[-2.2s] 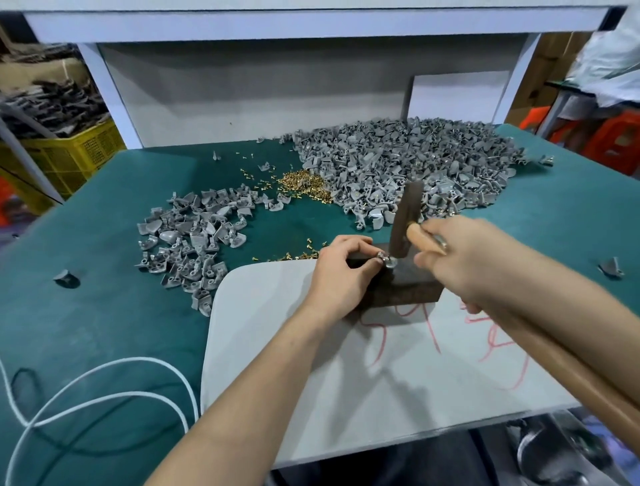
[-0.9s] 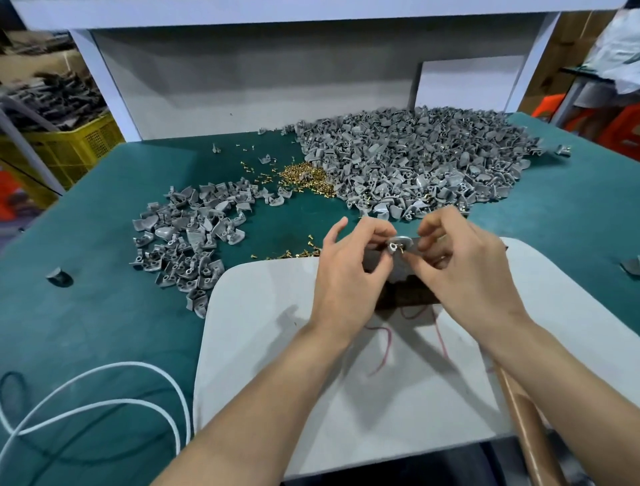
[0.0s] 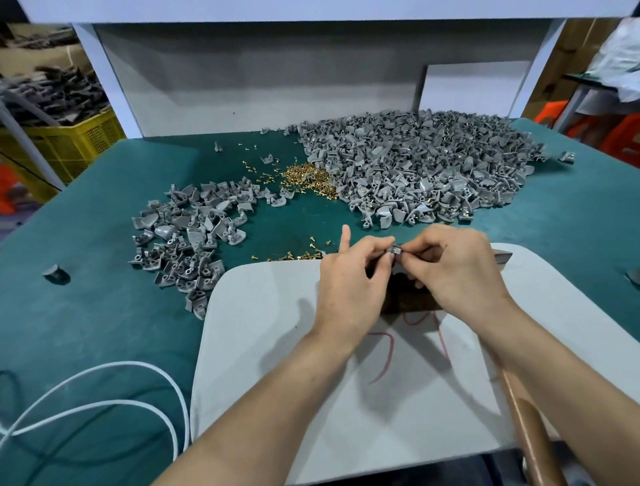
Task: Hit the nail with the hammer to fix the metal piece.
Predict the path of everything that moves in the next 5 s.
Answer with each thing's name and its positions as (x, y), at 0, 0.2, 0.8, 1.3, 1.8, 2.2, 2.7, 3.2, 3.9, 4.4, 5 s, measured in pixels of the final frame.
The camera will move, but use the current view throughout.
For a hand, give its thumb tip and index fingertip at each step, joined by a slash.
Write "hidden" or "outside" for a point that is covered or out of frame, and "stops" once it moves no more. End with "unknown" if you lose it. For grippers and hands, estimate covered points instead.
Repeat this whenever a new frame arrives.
wooden-handled hammer: (507, 379) (507, 379) (507, 379) (526, 332) (532, 332) (516, 345) (525, 325) (539, 308) (468, 347) (470, 352) (470, 352)
small grey metal piece with brass nail: (396, 251) (394, 251) (389, 249) (401, 262) (400, 265) (399, 267) (399, 264) (401, 264) (400, 260) (401, 271) (403, 271)
left hand: (382, 252)/(388, 242) (380, 253)/(386, 243) (381, 250)/(391, 231) (391, 261)/(397, 252) (389, 264)/(390, 257) (389, 262)/(389, 257) (391, 263)/(391, 259) (389, 262)/(392, 258) (389, 255)/(392, 259) (391, 259)/(395, 259) (393, 261)/(396, 261)
right hand: (397, 253)/(400, 256) (397, 252)/(398, 257) (390, 251)/(393, 253) (469, 274)/(481, 285) (409, 241)/(435, 250) (401, 247)/(418, 253) (411, 236)/(436, 245) (439, 218)/(458, 238) (446, 248)/(477, 268) (401, 256)/(391, 259) (408, 263)/(398, 261)

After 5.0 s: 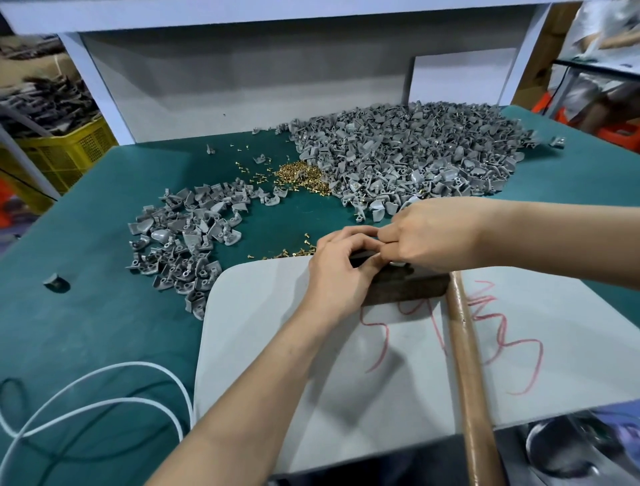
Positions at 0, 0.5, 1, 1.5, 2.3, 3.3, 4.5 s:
wooden-handled hammer: (463, 336) (463, 336) (463, 340) (536, 324) (545, 303) (524, 307) (481, 323)
left hand: (386, 253)/(388, 253) (385, 252)/(387, 251) (390, 255)/(392, 254) (387, 257)/(389, 253) (386, 255)/(388, 253) (387, 250)/(393, 253) (387, 263)/(381, 264)
right hand: (400, 254)/(390, 253) (392, 255)/(392, 251) (444, 249)/(465, 262) (430, 209)/(441, 234) (408, 203)/(431, 232) (446, 228)/(462, 241) (399, 241)/(402, 240)

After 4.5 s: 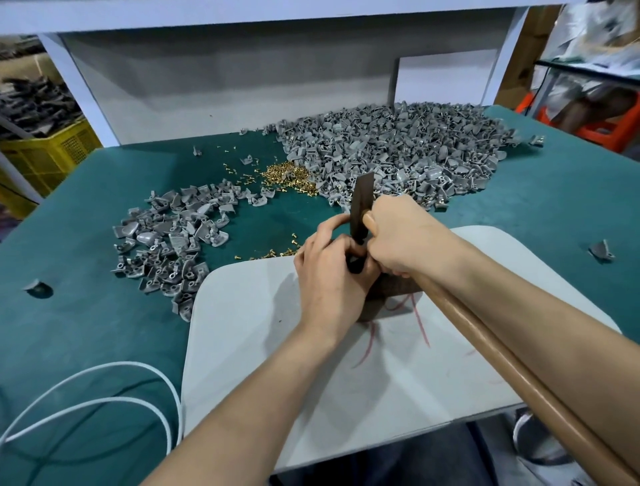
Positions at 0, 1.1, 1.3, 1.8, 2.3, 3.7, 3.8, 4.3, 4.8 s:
wooden-handled hammer: (460, 316) (509, 290) (481, 311) (495, 304) (508, 298) (486, 304) (485, 304) (486, 307) (454, 296)
left hand: (373, 260)/(366, 262) (369, 250)/(373, 248) (368, 251)/(372, 248) (370, 249)/(371, 249) (371, 250)/(372, 250) (372, 255)/(379, 248) (371, 256)/(379, 247) (375, 251)/(381, 246) (373, 247)/(371, 242)
right hand: (383, 239)/(385, 238) (382, 199)/(413, 234) (376, 217)/(398, 246) unknown

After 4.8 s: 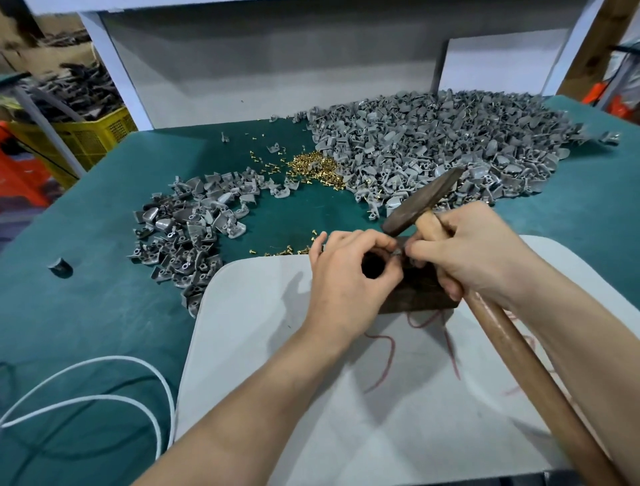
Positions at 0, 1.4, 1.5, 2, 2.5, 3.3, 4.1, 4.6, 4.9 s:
wooden-handled hammer: (497, 326) (526, 320) (545, 319) (549, 320) (546, 332) (568, 312) (537, 324) (532, 325) (518, 324)
left hand: (401, 254)/(399, 249) (395, 258)/(394, 256) (395, 256)/(397, 254) (396, 256)/(398, 253) (395, 256)/(396, 256) (395, 254)/(395, 256) (391, 264)/(400, 254) (389, 263)/(403, 254) (394, 254)/(407, 246)
right hand: (411, 253)/(421, 262) (413, 226)/(438, 247) (428, 209)/(447, 243) (410, 221)/(446, 251) (413, 226)/(442, 256) (408, 199)/(439, 234) (472, 216)/(480, 235) (463, 220)/(468, 239) (435, 242)/(438, 249)

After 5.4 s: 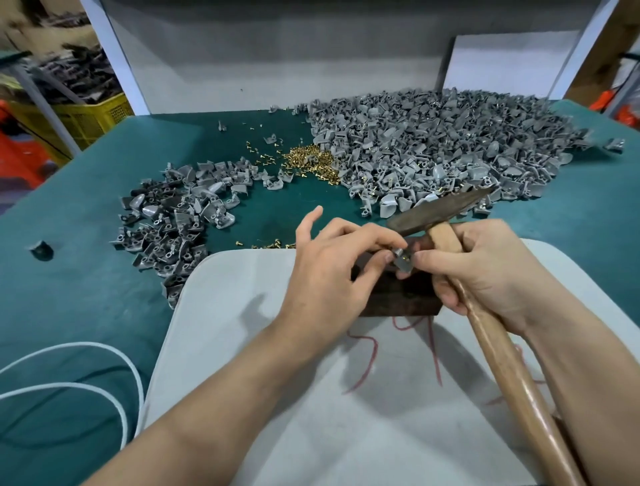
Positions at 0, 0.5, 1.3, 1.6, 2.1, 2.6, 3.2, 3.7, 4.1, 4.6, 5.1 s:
wooden-handled hammer: (490, 333) (488, 332) (482, 336) (480, 337) (478, 337) (482, 333) (476, 332) (472, 335) stops
small grey metal piece with brass nail: (402, 260) (411, 265) (407, 269) (407, 268) (395, 252) (392, 255) (395, 255) (395, 252) (393, 250) (397, 251) (396, 266)
left hand: (391, 251)/(402, 242) (393, 250)/(410, 243) (395, 256)/(408, 241) (393, 257)/(408, 244) (409, 254)/(408, 235) (405, 262)/(398, 248) (404, 260)/(397, 251) (400, 256)/(396, 244) (400, 256)/(397, 245) (394, 248)/(394, 237) (390, 244)/(401, 243)
right hand: (408, 262)/(410, 267) (414, 267)/(424, 281) (409, 271)/(422, 285) (411, 272)/(423, 285) (400, 256)/(415, 274) (396, 258)/(408, 275) (400, 260)/(411, 276) (398, 259)/(411, 274) (397, 254)/(408, 273) stops

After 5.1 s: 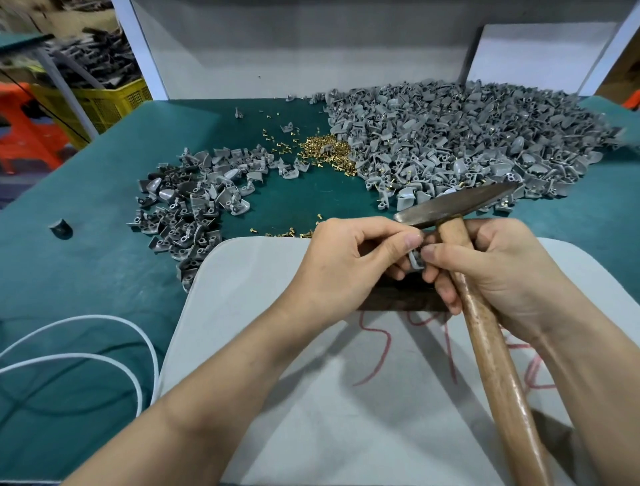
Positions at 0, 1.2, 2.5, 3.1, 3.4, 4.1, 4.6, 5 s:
wooden-handled hammer: (487, 333) (488, 333) (551, 330) (603, 314) (599, 330) (579, 339) (587, 326) (591, 334)
small grey metal piece with brass nail: (415, 259) (418, 243) (409, 238) (408, 260) (407, 260) (407, 259) (406, 258) (401, 254)
left hand: (410, 236)/(421, 236) (427, 262)/(422, 248) (402, 246)/(403, 241) (395, 257)/(403, 247) (394, 256)/(403, 247) (395, 256)/(401, 249) (393, 258)/(397, 252) (386, 252)/(402, 244)
right hand: (414, 251)/(426, 269) (421, 239)/(444, 260) (478, 207)/(464, 240) (421, 191)/(448, 231) (422, 208)/(448, 246) (418, 208)/(444, 245) (425, 203)/(449, 238) (430, 205)/(456, 239)

